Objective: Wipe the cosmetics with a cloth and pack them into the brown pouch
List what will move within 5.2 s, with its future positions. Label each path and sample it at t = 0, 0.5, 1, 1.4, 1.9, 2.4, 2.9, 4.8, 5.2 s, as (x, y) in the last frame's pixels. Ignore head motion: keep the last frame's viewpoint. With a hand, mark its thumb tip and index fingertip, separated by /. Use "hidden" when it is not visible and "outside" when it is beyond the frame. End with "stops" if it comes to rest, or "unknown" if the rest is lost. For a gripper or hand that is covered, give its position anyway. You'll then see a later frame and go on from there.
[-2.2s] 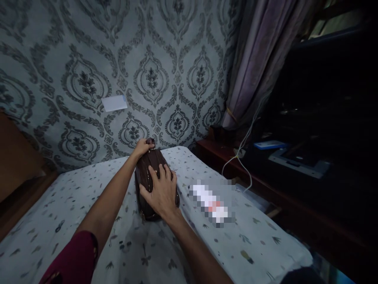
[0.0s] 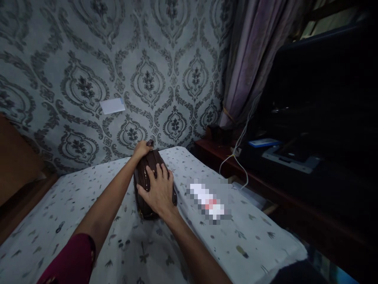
left hand: (152, 148)/(149, 149) (153, 147)/(150, 149) (146, 148)/(144, 151) (141, 150)/(139, 153) (141, 151)/(140, 153) (154, 149)/(149, 150) (152, 146)/(150, 149) unknown

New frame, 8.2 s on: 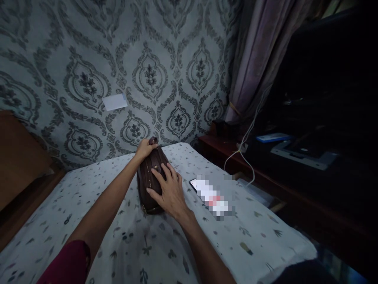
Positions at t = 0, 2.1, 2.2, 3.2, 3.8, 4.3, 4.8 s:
left hand: (157, 145)/(155, 148) (145, 148)/(142, 152) (145, 148)/(142, 152) (157, 146)/(154, 146) (158, 147)/(155, 150) (151, 147)/(150, 147) (147, 150)/(146, 151)

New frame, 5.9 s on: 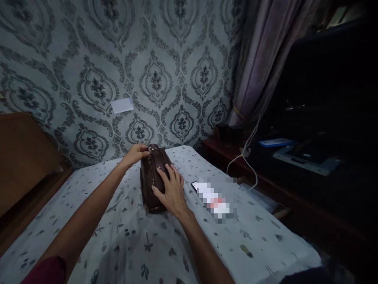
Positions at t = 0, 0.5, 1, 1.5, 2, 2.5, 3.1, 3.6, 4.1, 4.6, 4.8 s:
left hand: (151, 153)/(151, 154) (161, 149)/(158, 150) (162, 150)/(158, 151) (153, 153)/(151, 153) unknown
right hand: (154, 186)/(157, 169) (154, 186)/(160, 166) (153, 185)/(160, 167) (154, 185)/(159, 167) (154, 185)/(156, 169) (154, 185)/(158, 169) (153, 185)/(165, 166) (153, 184)/(168, 166) (152, 183)/(166, 167) stops

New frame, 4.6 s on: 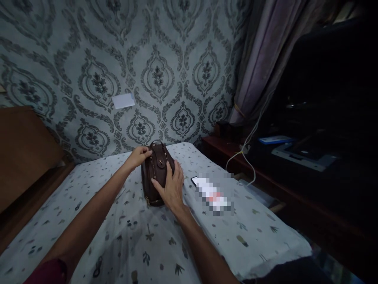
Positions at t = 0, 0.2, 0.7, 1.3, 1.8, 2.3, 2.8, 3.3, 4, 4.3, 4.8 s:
left hand: (153, 152)/(147, 156) (158, 150)/(155, 150) (166, 150)/(162, 150) (167, 152)/(163, 154) (167, 151)/(162, 152) (167, 151)/(162, 153) (167, 152)/(163, 154) (161, 154)/(159, 154) (152, 154)/(146, 158) (153, 158)/(147, 162) (159, 158)/(159, 155)
right hand: (154, 177)/(166, 162) (154, 178)/(166, 163) (154, 178)/(168, 162) (154, 178)/(169, 162) (154, 178)/(168, 162) (155, 178)/(168, 163) (155, 178)/(168, 163) (155, 180)/(169, 164) (158, 184)/(169, 167) stops

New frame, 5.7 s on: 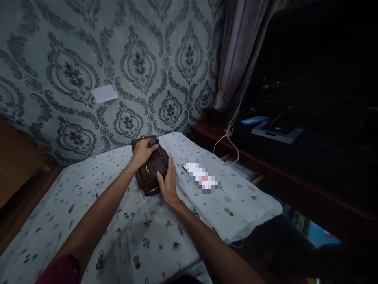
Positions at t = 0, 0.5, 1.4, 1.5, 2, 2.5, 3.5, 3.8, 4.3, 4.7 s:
left hand: (157, 145)/(155, 148) (159, 146)/(154, 149) (159, 147)/(155, 149) (159, 148)/(155, 149) (157, 148)/(155, 149) (142, 153)/(143, 152) (142, 148)/(140, 154) (143, 151)/(139, 157) (145, 164)/(143, 150) (143, 165)/(142, 151)
right hand: (159, 172)/(169, 157) (157, 169)/(167, 156) (155, 173)/(162, 159) (155, 173)/(162, 160) (155, 173)/(162, 159) (155, 176)/(146, 166) (155, 179)/(146, 166) (155, 179)/(146, 166) (153, 176)/(147, 166) (153, 175)/(148, 164)

